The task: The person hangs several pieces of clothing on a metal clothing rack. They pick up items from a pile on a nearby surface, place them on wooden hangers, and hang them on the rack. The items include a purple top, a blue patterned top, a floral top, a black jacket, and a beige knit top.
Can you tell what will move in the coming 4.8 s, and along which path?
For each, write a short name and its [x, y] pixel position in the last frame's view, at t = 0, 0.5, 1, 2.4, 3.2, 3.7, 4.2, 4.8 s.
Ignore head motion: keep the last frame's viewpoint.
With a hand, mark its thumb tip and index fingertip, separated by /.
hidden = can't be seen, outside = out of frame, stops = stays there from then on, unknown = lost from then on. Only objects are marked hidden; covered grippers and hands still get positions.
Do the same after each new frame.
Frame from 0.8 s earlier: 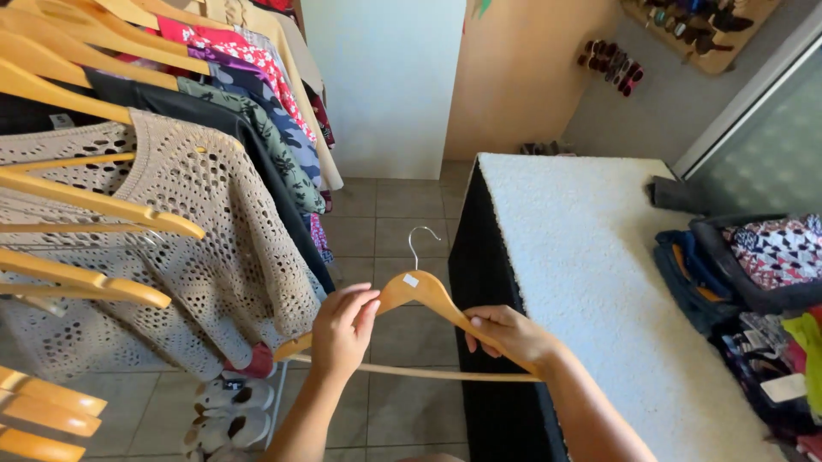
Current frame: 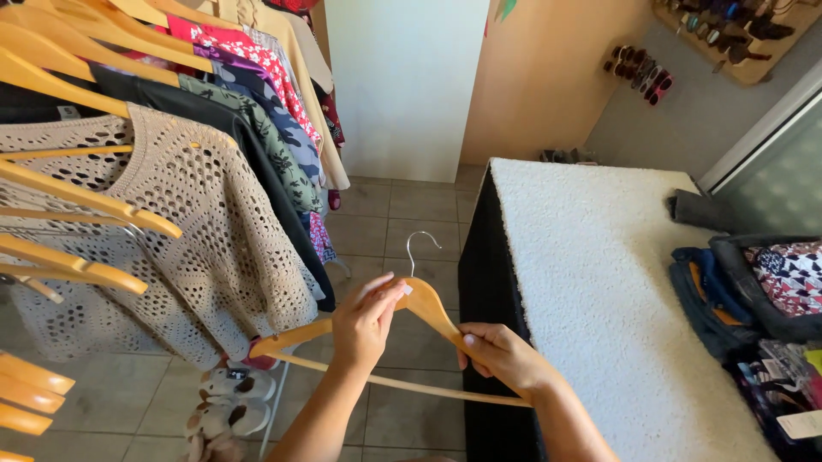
wooden hanger with white sticker: [416, 296] [400, 302] [394, 301] stops
left hand: [395, 291]/[402, 284] [377, 288]/[381, 289] [372, 292]/[373, 287] [367, 296]/[368, 294] [385, 304]/[378, 300] [383, 296]/[380, 299] stops
right hand: [461, 339]/[453, 357] [449, 348]/[430, 354] [444, 349]/[430, 361] [446, 357]/[441, 374] [444, 358]/[442, 377] [446, 362]/[443, 372] [443, 360]/[436, 357] [441, 360]/[439, 376]

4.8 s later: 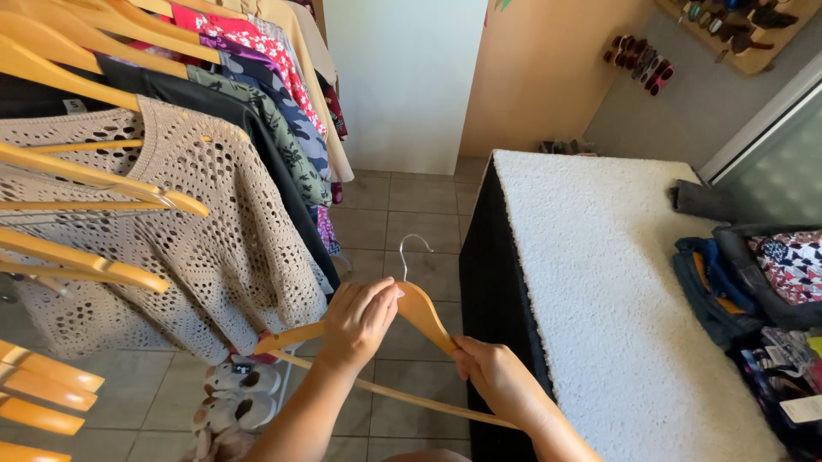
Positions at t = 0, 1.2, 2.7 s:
right hand: [457, 353]/[455, 368] [460, 355]/[452, 348] [461, 356]/[450, 349]

